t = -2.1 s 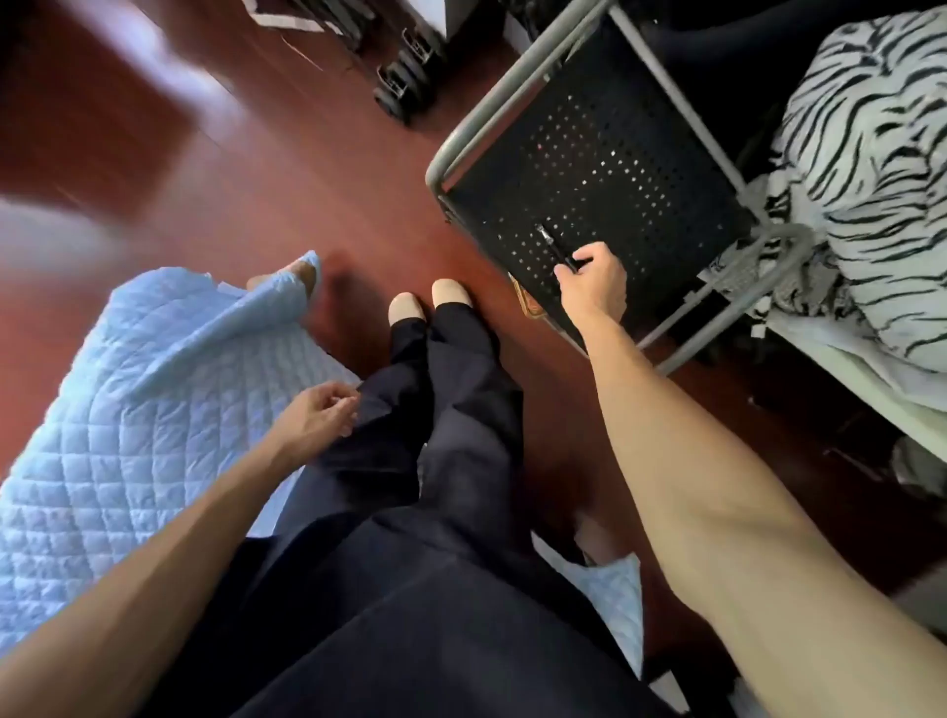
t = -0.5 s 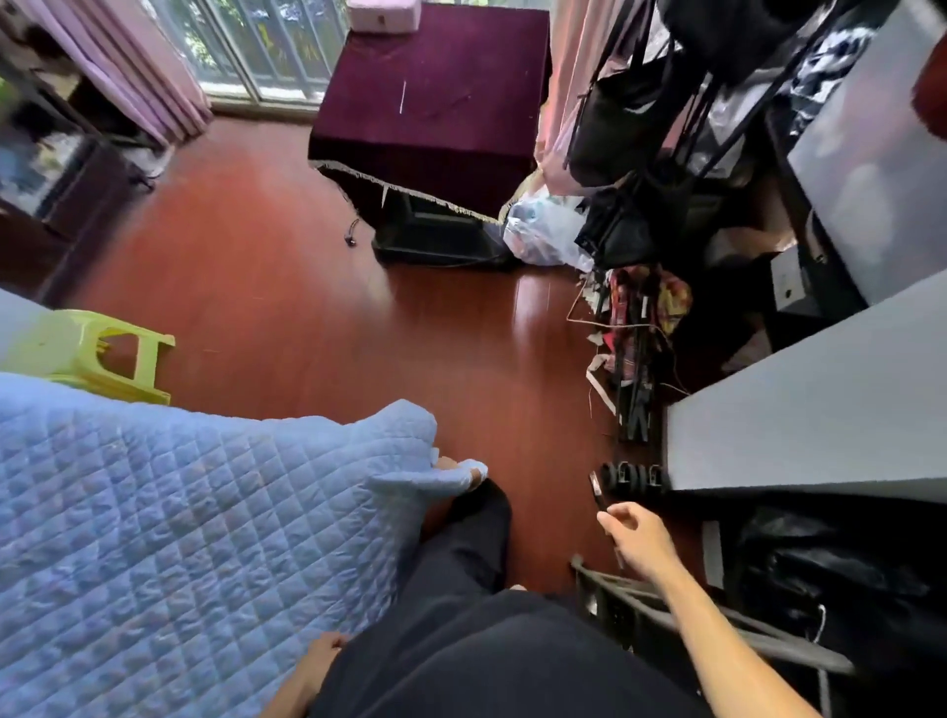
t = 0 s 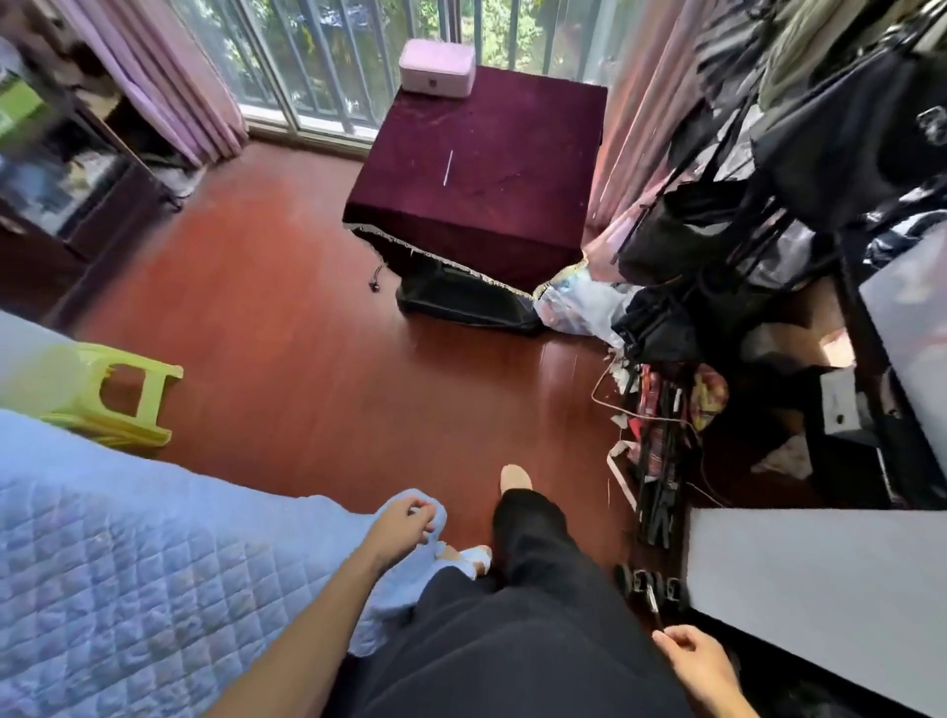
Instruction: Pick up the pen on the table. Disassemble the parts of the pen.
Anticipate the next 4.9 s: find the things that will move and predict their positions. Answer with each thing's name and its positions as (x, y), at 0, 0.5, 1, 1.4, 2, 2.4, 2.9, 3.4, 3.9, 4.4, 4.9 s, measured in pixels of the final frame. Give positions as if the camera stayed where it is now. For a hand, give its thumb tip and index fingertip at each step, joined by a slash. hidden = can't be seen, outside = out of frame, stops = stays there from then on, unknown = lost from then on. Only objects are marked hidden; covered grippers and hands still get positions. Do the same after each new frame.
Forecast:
clear pen barrel with black grip: (658, 622) (564, 355) (529, 298) (520, 269) (493, 174) (471, 173) (459, 164) (460, 158) (462, 161) (448, 169) (451, 159)
clear pen cap with black clip: (651, 598) (552, 340) (526, 288) (521, 266) (496, 172) (476, 171) (468, 166) (472, 163) (473, 166) (503, 165) (503, 165)
left hand: (427, 516)/(435, 528) (368, 465)/(377, 471) (323, 323)/(328, 322) (354, 185)/(359, 193) (367, 168)/(370, 175) (426, 169)/(430, 172) (465, 161)/(465, 164) (463, 155)/(468, 162) (464, 155)/(468, 164) (453, 158)/(458, 163) (454, 155)/(460, 158)
right hand: (650, 657)/(659, 661) (560, 361)/(562, 364) (525, 306)/(530, 310) (516, 277)/(517, 280) (490, 178)/(489, 180) (468, 173)/(469, 174) (461, 178)/(460, 173) (471, 155)/(465, 155) (473, 158)/(467, 160) (497, 158)/(499, 159) (499, 159)/(501, 159)

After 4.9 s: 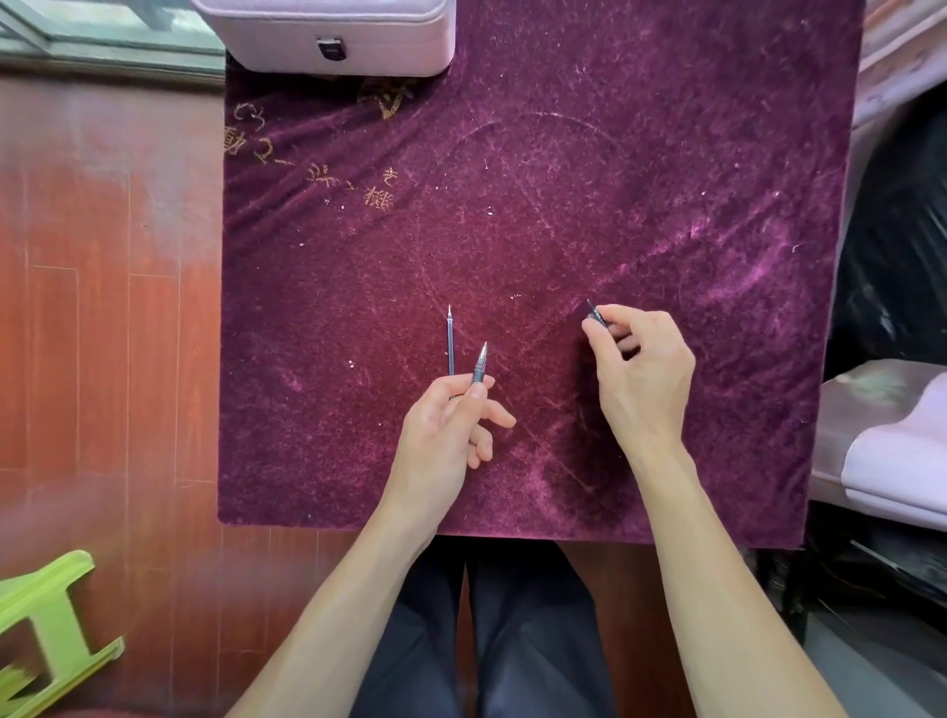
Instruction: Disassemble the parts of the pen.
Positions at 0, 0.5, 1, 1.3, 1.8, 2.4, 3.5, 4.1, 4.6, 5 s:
clear pen barrel with black grip: (472, 400) (480, 378) (508, 386) (498, 410) (485, 409) (493, 403) (499, 402) (491, 391) stops
small silver pen tip cone: (482, 355) (495, 332) (532, 343) (524, 364) (507, 367) (519, 362) (529, 356) (551, 311) (560, 306) (561, 306)
left hand: (477, 385)/(495, 381) (480, 371)/(501, 367) (505, 383)/(520, 391) (493, 402)/(523, 416) (477, 400)/(508, 413) (482, 397)/(513, 407) (488, 393)/(519, 411) (481, 386)/(511, 403) stops
right hand: (593, 324)/(595, 312) (600, 313)/(610, 308) (527, 344)/(517, 346) (516, 369)/(499, 375) (508, 364)/(491, 359) (512, 365)/(503, 364) (515, 362)/(508, 360) (552, 323)/(553, 305) (557, 318)/(560, 300) (559, 320)/(572, 300)

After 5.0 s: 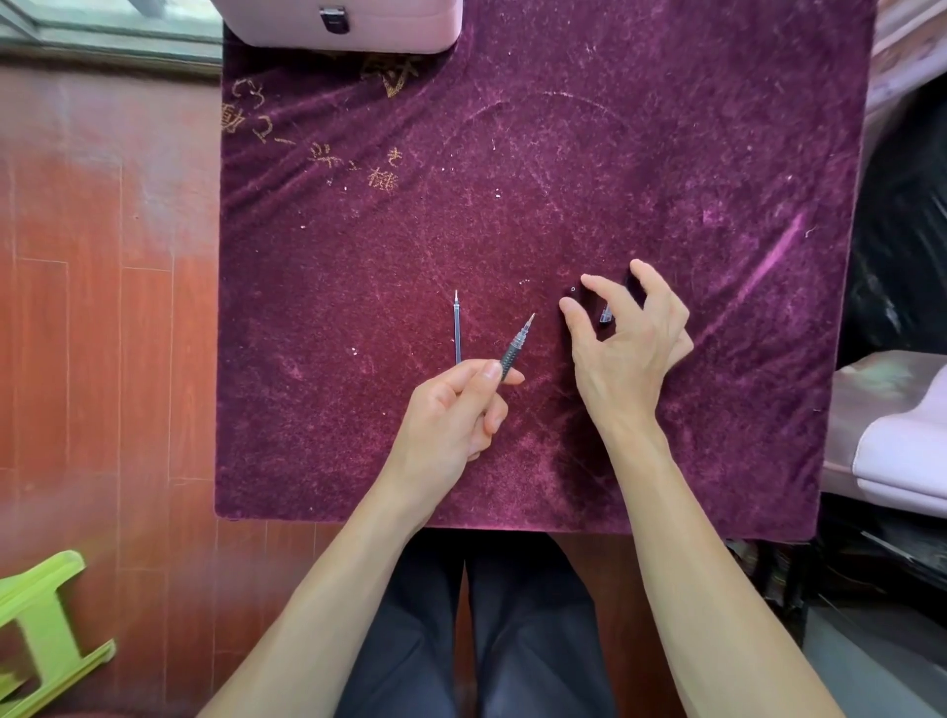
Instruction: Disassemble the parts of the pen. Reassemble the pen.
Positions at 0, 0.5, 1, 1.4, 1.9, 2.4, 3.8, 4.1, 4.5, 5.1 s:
clear pen barrel with black grip: (502, 372) (489, 385) (474, 397) (427, 426) (380, 419) (386, 414) (435, 406) (451, 402) (470, 400) (489, 413)
thin pen ink refill: (528, 323) (513, 343) (496, 356) (487, 301) (421, 361) (422, 358) (423, 348) stops
thin pen ink refill: (457, 340) (457, 340) (457, 340) (457, 340) (457, 340) (457, 340) (502, 319) (539, 331) (569, 336) (562, 340)
left hand: (490, 364)/(520, 382) (478, 381)/(506, 396) (461, 391)/(492, 405) (415, 426)/(446, 435) (369, 424)/(402, 427) (374, 419)/(409, 422) (425, 408)/(456, 407) (437, 403)/(468, 405) (456, 401)/(485, 403) (470, 415)/(491, 421)
right hand: (570, 305)/(583, 285) (516, 352)/(508, 346) (495, 350)/(488, 342) (489, 251)/(483, 260) (413, 307)/(414, 331) (413, 305)/(418, 327) (519, 303)/(512, 316) (570, 317)/(561, 330) (600, 326)/(588, 335) (583, 320)/(578, 328)

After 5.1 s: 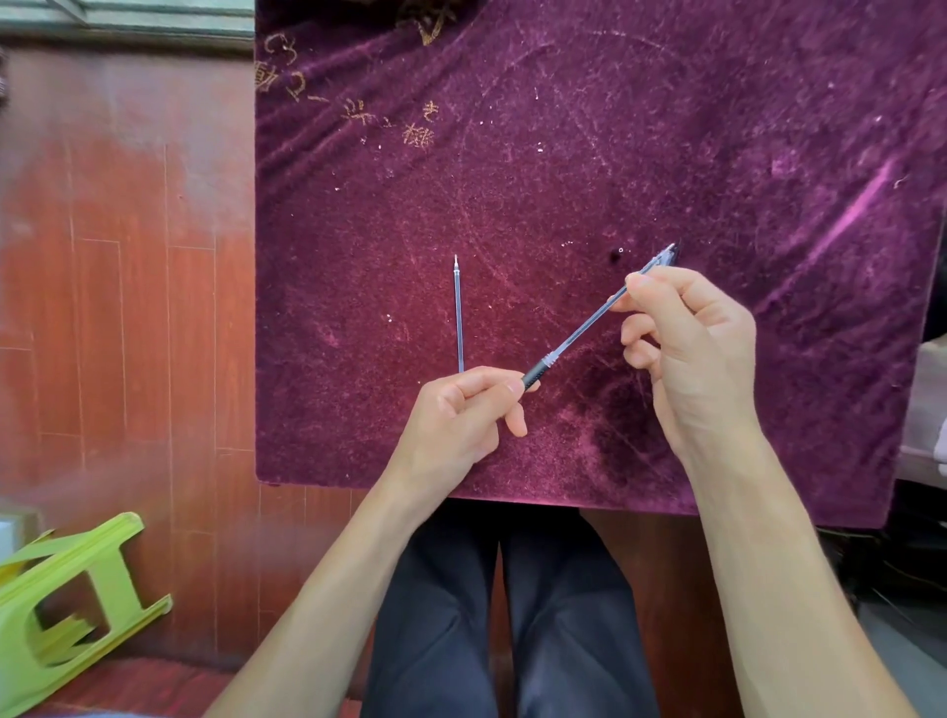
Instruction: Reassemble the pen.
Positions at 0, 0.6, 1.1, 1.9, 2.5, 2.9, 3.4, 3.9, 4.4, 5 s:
clear pen barrel with black grip: (528, 380) (523, 367) (526, 361) (524, 345) (518, 347) (514, 343) (513, 344) (521, 354) (520, 362) (527, 374)
small silver pen tip cone: (618, 253) (618, 253) (618, 253) (618, 253) (618, 253) (618, 253) (602, 272) (567, 299) (557, 318) (559, 343)
thin pen ink refill: (610, 302) (556, 322) (550, 327) (551, 299) (540, 301) (536, 299) (538, 297) (551, 318) hidden hidden
left hand: (509, 383)/(531, 390) (507, 371)/(535, 374) (515, 361)/(543, 363) (513, 348)/(541, 351) (507, 352)/(534, 351) (504, 351)/(530, 350) (501, 350)/(526, 352) (503, 361)/(523, 364) (502, 371)/(522, 374) (503, 375)/(529, 383)
right hand: (634, 280)/(629, 288) (569, 312)/(559, 311) (558, 316)/(551, 317) (633, 283)/(625, 279) (622, 247)/(622, 250) (621, 249)/(635, 240) (617, 262)/(615, 259) (581, 296)/(565, 291) (571, 309)/(555, 305) (569, 339)/(555, 334)

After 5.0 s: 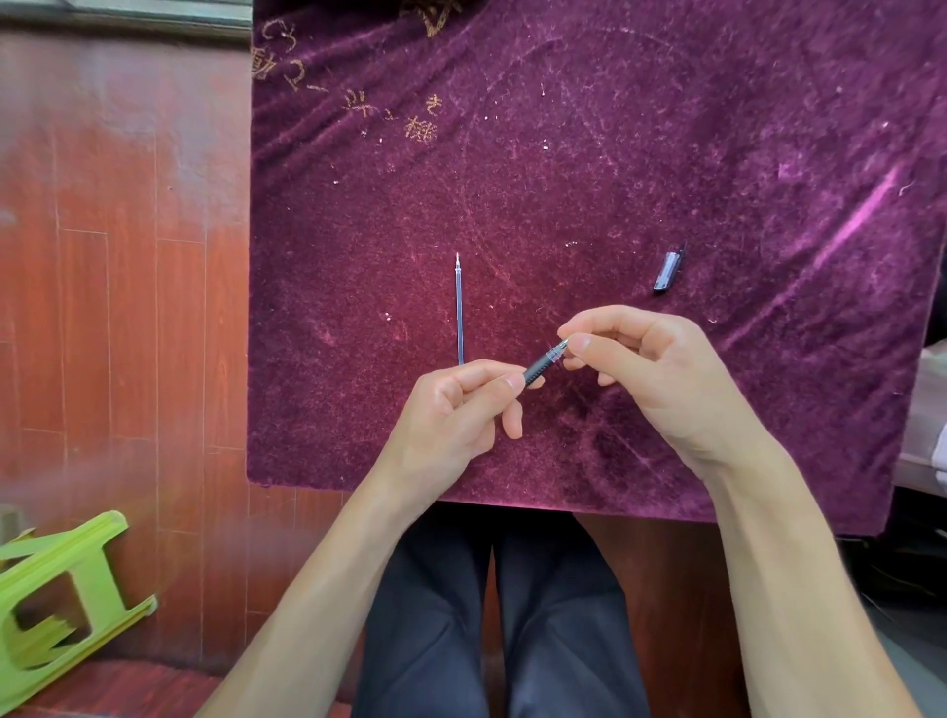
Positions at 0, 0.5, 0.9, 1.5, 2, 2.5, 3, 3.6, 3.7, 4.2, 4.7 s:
clear pen barrel with black grip: (530, 376) (534, 384) (537, 384) (534, 375) (536, 381) (538, 380) (543, 378) (528, 364) (530, 363) (539, 357) (542, 372)
clear pen cap with black clip: (667, 271) (667, 271) (667, 271) (667, 271) (667, 271) (667, 271) (667, 271) (667, 271) (670, 267) (695, 259) (620, 323)
small silver pen tip cone: (564, 345) (568, 346) (566, 347) (564, 334) (570, 340) (572, 336) (579, 339) (552, 321) (556, 320) (566, 319) (575, 336)
left hand: (506, 377)/(532, 386) (515, 383)/(551, 391) (518, 383)/(552, 390) (515, 376)/(548, 382) (519, 381)/(549, 388) (523, 381)/(557, 388) (529, 388)/(546, 381) (522, 376)/(527, 366) (525, 373)/(530, 364) (527, 370)/(537, 364) (525, 376)/(544, 372)
right hand: (574, 341)/(560, 336) (579, 343)/(553, 338) (576, 343)/(555, 341) (574, 331)/(551, 328) (575, 339)/(554, 344) (576, 338)/(553, 336) (588, 351)/(563, 341) (688, 289)/(693, 292) (680, 269)/(689, 276) (689, 264)/(695, 268) (635, 332)/(636, 308)

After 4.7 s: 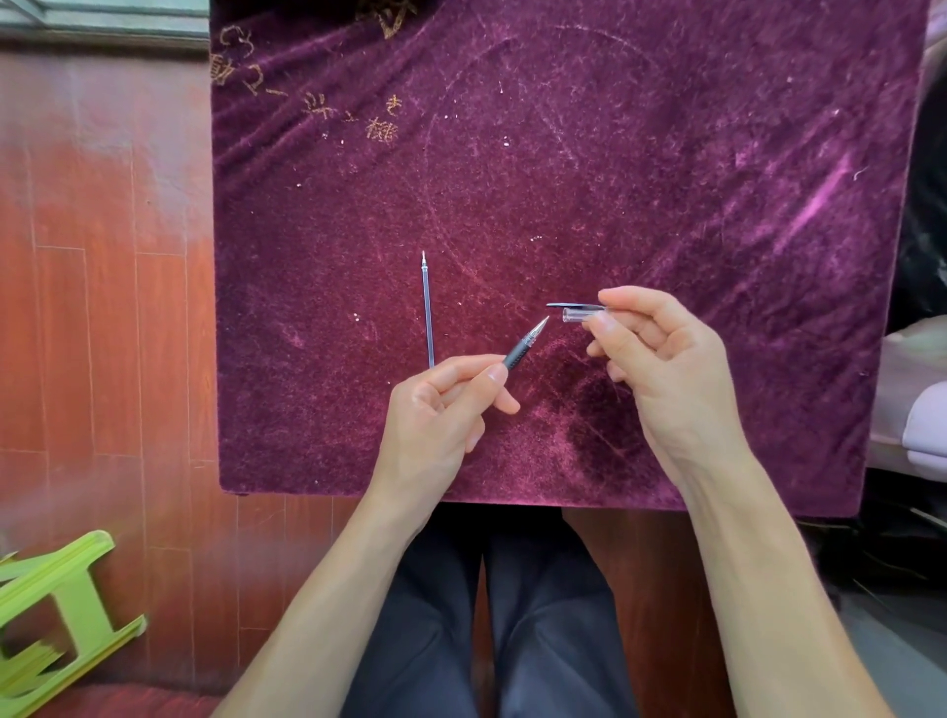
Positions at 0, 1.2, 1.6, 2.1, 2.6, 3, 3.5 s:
clear pen barrel with black grip: (507, 364) (520, 365) (530, 370) (529, 339) (506, 339) (503, 333) (498, 335)
clear pen cap with black clip: (583, 312) (549, 326) (553, 323) (548, 289) (506, 274) (497, 272) (495, 272)
left hand: (490, 369)/(509, 364) (504, 373)/(521, 385) (521, 378)/(540, 382) (521, 353)/(537, 361) (434, 323)/(421, 318) (441, 308)/(427, 305) (447, 316)/(440, 312)
right hand: (596, 321)/(597, 297) (569, 315)/(561, 294) (569, 310)/(561, 288) (536, 336)/(536, 313) (511, 310)/(509, 312) (497, 298)/(511, 301) (495, 300)/(514, 292)

